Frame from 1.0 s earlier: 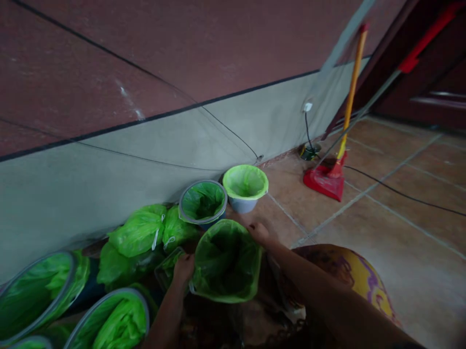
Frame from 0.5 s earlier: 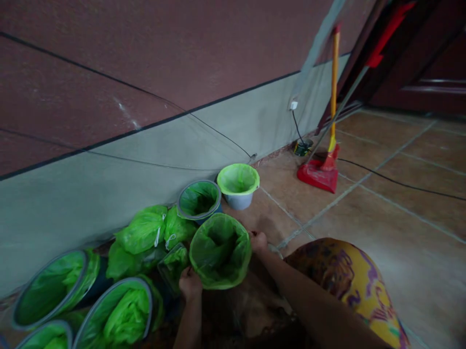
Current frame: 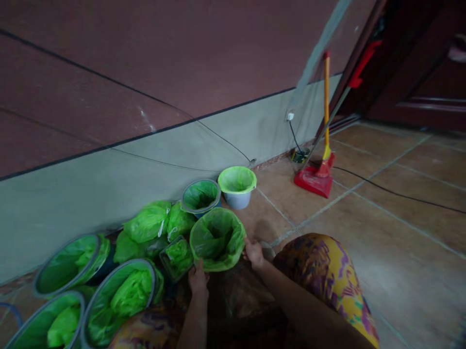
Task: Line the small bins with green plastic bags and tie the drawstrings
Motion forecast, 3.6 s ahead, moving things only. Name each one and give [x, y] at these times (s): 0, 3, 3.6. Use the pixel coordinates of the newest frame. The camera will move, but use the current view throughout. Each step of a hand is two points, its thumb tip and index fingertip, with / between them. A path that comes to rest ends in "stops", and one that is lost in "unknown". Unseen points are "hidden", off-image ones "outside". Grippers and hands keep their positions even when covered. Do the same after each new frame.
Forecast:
left hand: [200, 261]/[203, 263] [239, 238]/[241, 241] [236, 220]/[237, 226]
right hand: [243, 237]/[243, 244] [243, 228]/[240, 227] [243, 228]/[240, 226]

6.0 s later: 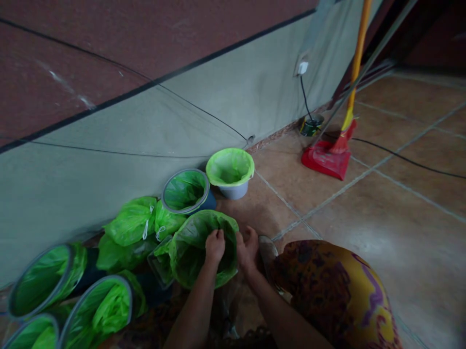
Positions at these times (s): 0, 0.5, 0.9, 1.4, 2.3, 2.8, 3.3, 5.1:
left hand: [222, 231]/[226, 237] [229, 229]/[232, 229] [227, 231]/[227, 227] [221, 231]/[215, 219] [225, 234]/[228, 237] [222, 220]/[220, 214] unknown
right hand: [240, 233]/[246, 227] [236, 231]/[236, 226] [236, 244]/[239, 233] [247, 240]/[243, 241] unknown

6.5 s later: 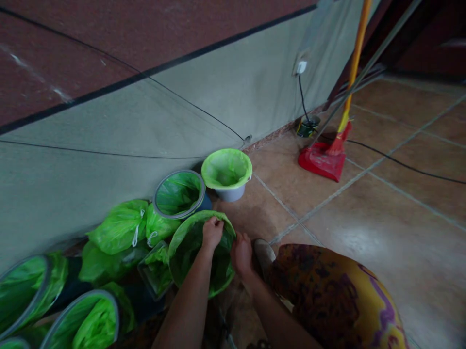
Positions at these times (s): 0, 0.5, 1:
left hand: [221, 222]/[223, 226] [204, 218]/[208, 214] [199, 218]/[201, 218]
right hand: [238, 242]/[232, 236] [230, 225]/[225, 222] [227, 223]/[223, 224]

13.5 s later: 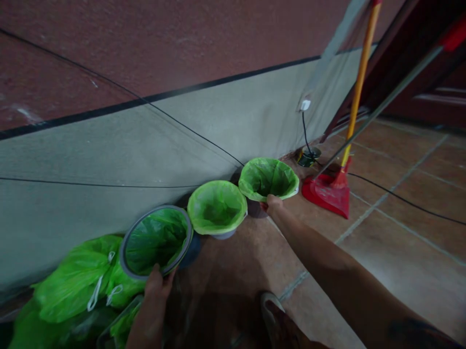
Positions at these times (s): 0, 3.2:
brown bin with green bag liner: [267, 185] [250, 218]
small blue bin with grey rim and green liner: [159, 243] [149, 261]
left hand: [160, 265]/[160, 259] outside
right hand: [267, 197]/[264, 197] outside/[196, 341]

